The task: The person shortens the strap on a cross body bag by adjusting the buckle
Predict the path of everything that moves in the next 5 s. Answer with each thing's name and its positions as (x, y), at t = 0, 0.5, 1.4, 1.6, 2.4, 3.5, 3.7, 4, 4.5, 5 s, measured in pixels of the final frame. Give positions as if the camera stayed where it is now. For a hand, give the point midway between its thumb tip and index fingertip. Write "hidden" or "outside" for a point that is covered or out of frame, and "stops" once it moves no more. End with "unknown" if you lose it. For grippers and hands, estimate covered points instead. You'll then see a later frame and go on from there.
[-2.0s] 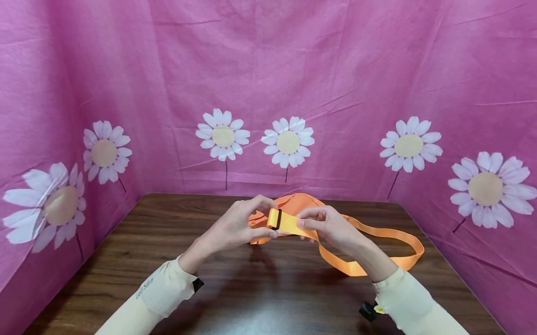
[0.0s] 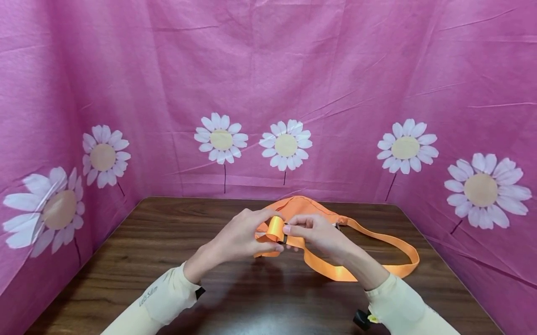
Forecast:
orange cross body bag with strap: (294, 209) (294, 208) (291, 219) (289, 220) (293, 212) stops
left hand: (289, 238) (285, 237) (280, 228) (281, 226) (290, 232) (291, 232) (288, 227) (288, 227) (291, 232) (286, 225)
right hand: (289, 235) (296, 226) (319, 208) (313, 213) (301, 232) (297, 231) (303, 228) (305, 228) (298, 229) (304, 226)

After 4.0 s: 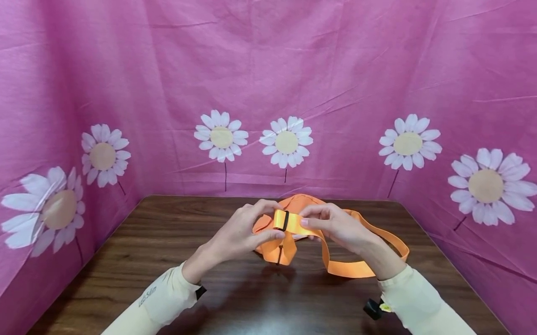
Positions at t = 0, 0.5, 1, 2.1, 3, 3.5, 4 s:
right hand: (305, 226) (298, 227) (304, 224) (295, 235) (306, 217) (319, 210) (323, 210)

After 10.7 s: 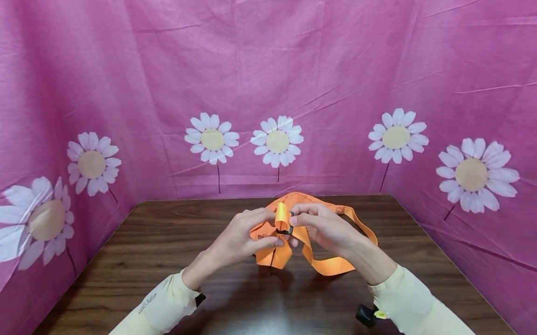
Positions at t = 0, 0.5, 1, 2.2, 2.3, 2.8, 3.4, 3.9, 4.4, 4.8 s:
left hand: (288, 237) (286, 235) (284, 236) (287, 230) (286, 229) stops
right hand: (293, 226) (300, 216) (309, 210) (293, 230) (295, 230) (298, 229) (292, 230) stops

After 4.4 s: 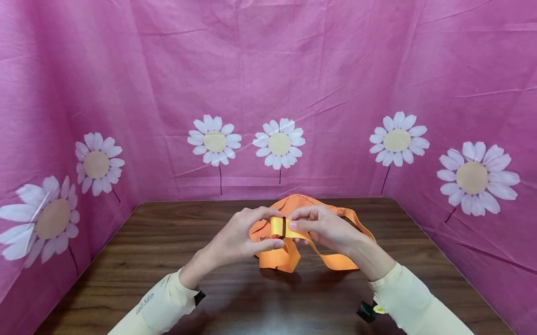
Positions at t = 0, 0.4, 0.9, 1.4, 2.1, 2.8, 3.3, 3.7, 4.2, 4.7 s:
left hand: (288, 233) (285, 231) (283, 229) (286, 233) (288, 236) (295, 247) (292, 242) (288, 247) (284, 231) (292, 234)
right hand: (294, 230) (296, 226) (299, 228) (294, 231) (294, 236) (299, 228) (303, 217) (315, 206) (303, 220) (294, 236)

